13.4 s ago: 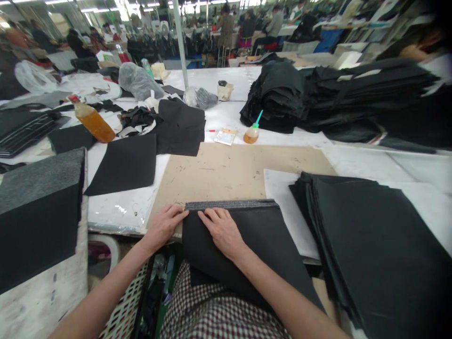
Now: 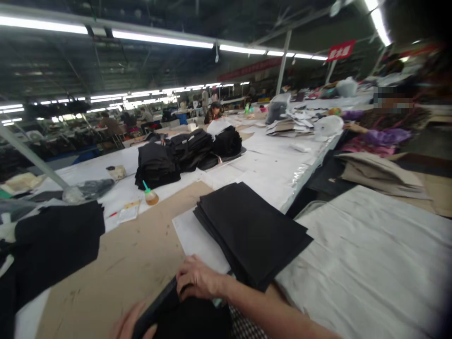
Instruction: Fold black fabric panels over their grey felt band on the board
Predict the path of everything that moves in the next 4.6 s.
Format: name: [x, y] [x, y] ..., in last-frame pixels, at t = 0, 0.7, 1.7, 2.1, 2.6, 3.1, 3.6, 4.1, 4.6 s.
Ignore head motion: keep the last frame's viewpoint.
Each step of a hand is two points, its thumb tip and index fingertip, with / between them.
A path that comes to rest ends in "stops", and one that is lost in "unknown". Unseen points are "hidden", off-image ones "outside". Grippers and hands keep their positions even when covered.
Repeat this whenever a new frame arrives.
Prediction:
black fabric panel: [185, 318] outside outside outside outside outside outside outside outside
left hand: [158, 302]/[158, 284] [161, 301]/[165, 294] [161, 311]/[170, 295] [160, 313]/[167, 296] [137, 338]/[145, 320] outside/[144, 330] outside outside outside
right hand: [179, 301]/[180, 294] [180, 277]/[176, 281] [179, 288]/[173, 289] [185, 285]/[170, 272] [178, 307]/[162, 297] [170, 311]/[159, 303] outside outside outside

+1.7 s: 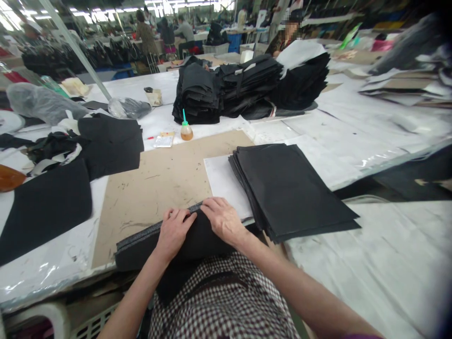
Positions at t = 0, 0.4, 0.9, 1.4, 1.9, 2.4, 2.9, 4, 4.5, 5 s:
black fabric panel: [185, 245] [180, 243] [180, 243] [178, 246] [175, 251] [176, 250] [170, 254] [177, 247] [181, 250] [257, 212]
left hand: [189, 221]/[197, 214] [188, 222]/[195, 214] [171, 229]/[177, 222] [167, 235]/[176, 226] [142, 247]/[151, 238] [140, 252]/[149, 240] [117, 262]/[129, 250] [139, 254]/[141, 243] [141, 271]/[141, 265] [154, 242]/[159, 231]
right hand: [207, 213]/[201, 212] [215, 213]/[204, 199] [204, 224]/[192, 213] [197, 224]/[189, 216] [180, 238]/[165, 228] [156, 247]/[148, 237] [151, 251]/[136, 244] [181, 235]/[171, 226] [184, 243]/[184, 228] [303, 167]/[296, 176]

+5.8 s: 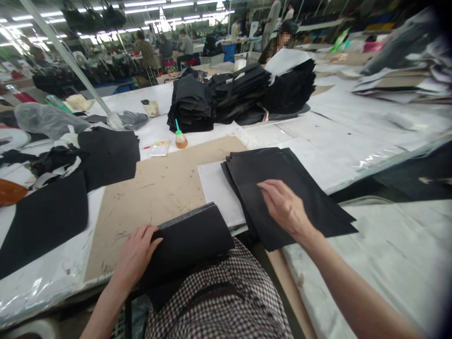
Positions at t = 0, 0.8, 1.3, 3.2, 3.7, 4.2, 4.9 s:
black fabric panel: [185, 247] [175, 247] [175, 246] [199, 218] [199, 224] [178, 247] [177, 247]
left hand: [160, 238]/[158, 230] [190, 221]/[191, 218] [191, 221]/[192, 221] unknown
right hand: [264, 196]/[257, 187] [206, 232]/[197, 227] [205, 230]/[198, 224] [204, 223]/[209, 221] [199, 226]/[204, 219] [201, 225]/[202, 219] [208, 210]/[205, 208]

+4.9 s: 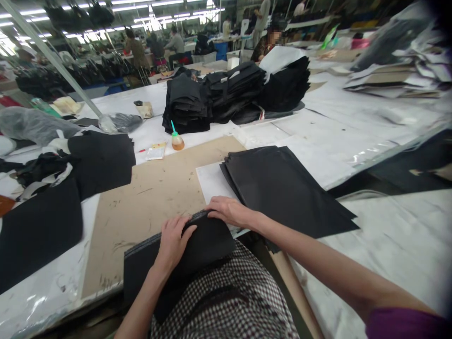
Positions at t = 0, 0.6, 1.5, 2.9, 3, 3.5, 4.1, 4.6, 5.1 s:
left hand: [192, 226]/[192, 219] [189, 226]/[197, 221] [190, 228]/[198, 222] [139, 255]/[151, 246] [139, 256]/[151, 245] [125, 262]/[135, 252] [119, 267]/[130, 254] stops
right hand: [210, 215]/[207, 213] [211, 215]/[208, 216] [213, 222]/[208, 219] [184, 242]/[168, 234] [182, 242]/[168, 234] [156, 258]/[143, 248] [152, 258]/[135, 252] [150, 258]/[135, 252] [149, 259]/[139, 252]

